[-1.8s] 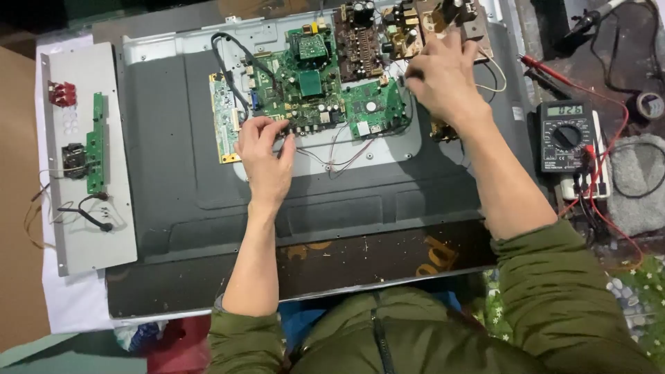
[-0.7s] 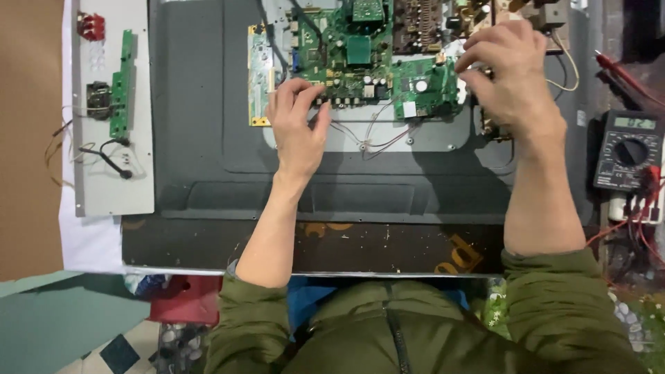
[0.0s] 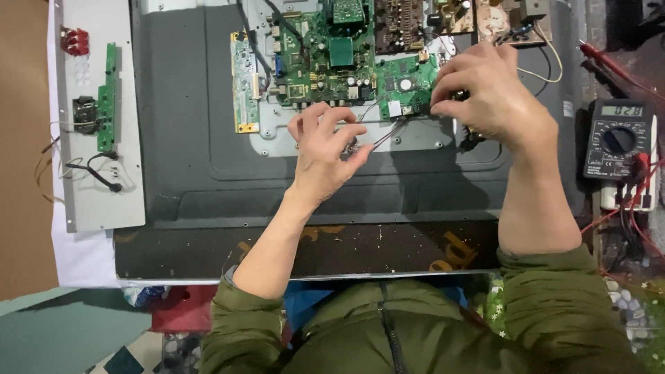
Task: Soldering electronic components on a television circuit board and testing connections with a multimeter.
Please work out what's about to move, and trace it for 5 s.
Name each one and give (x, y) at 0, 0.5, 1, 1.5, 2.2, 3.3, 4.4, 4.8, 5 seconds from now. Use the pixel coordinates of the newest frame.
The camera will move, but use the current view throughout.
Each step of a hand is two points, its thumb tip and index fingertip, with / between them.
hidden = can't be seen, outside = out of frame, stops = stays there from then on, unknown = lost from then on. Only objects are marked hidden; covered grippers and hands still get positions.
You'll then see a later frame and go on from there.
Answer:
thin red and black wires: (389, 133) (389, 133) (403, 123) (402, 123) (397, 122) (394, 127) (405, 121) stops
left hand: (369, 139)/(361, 135) (386, 135)/(379, 135) (390, 124)/(387, 133) (387, 126)/(386, 134) (387, 128)/(382, 131) (392, 128)/(383, 117) (395, 123)/(396, 106) (397, 116)/(399, 101) (397, 115)/(400, 103)
right hand: (431, 107)/(438, 111) (435, 118)/(442, 126) (427, 121)/(435, 124) (418, 114)/(419, 105) (408, 117)/(415, 106) (452, 78)/(458, 68) (463, 56)/(465, 51) (453, 54)/(453, 62) (454, 54)/(454, 65)

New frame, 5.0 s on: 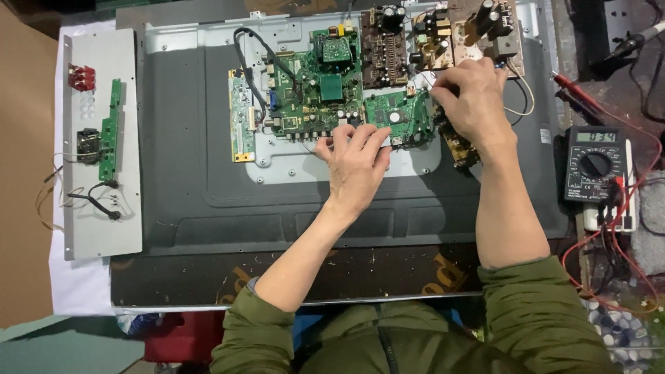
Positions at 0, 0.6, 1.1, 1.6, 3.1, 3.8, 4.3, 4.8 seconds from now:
small yellow-brown circuit board: (456, 140) (456, 140) (457, 125) (456, 127) (454, 132) stops
right hand: (437, 87)/(437, 96) (435, 83)/(438, 87) (446, 146)/(467, 102) (443, 129)/(472, 107) (523, 86)/(516, 82) (529, 85)/(520, 82) (511, 82)/(504, 74) (543, 74)/(535, 70)

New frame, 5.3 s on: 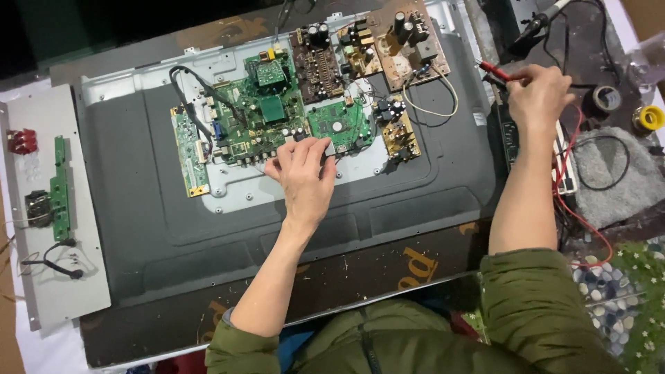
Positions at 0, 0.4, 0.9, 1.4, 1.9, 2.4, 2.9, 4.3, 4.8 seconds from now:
soldering iron with white and grey handle: (542, 19) (542, 19) (548, 23) (429, 40) (375, 74) (379, 73) (376, 72) (386, 67) (387, 68)
thin red and black wires: (341, 156) (339, 157) (339, 160) (339, 157) (340, 158) (339, 157) (338, 157) (326, 174) (326, 174)
left hand: (328, 155)/(329, 142) (326, 156)/(325, 144) (324, 159)/(324, 146) (323, 157)/(324, 145) (323, 157)/(324, 142) (324, 158)/(325, 145) (321, 159)/(324, 145) (327, 100)/(317, 93) (302, 108)/(302, 105)
right hand: (512, 80)/(510, 81) (573, 1)/(581, 5) (559, 1)/(573, 7) (458, 24)/(461, 31) (397, 59)/(407, 61) (399, 58)/(409, 65) (399, 55)/(408, 62) (391, 58)/(393, 61) (393, 57)/(395, 60)

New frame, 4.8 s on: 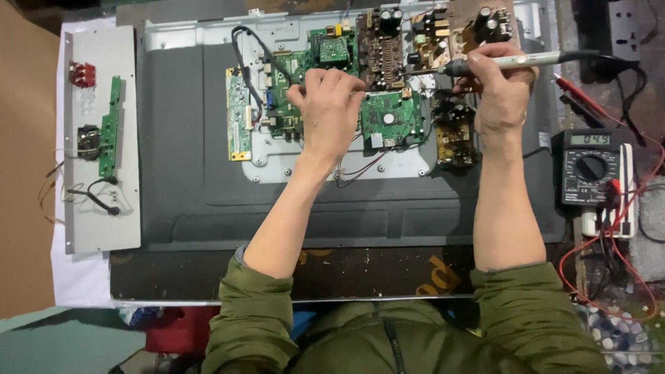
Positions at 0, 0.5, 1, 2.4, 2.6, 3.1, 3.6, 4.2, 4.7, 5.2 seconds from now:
soldering iron with white and grey handle: (478, 65) (482, 65) (442, 90) stops
left hand: (361, 92)/(362, 88) (360, 130)/(353, 131) (358, 129)/(353, 135) stops
right hand: (472, 54)/(473, 57) (484, 49)/(487, 54) (434, 77)/(438, 83) (429, 79)/(437, 81) (437, 75)/(442, 84) stops

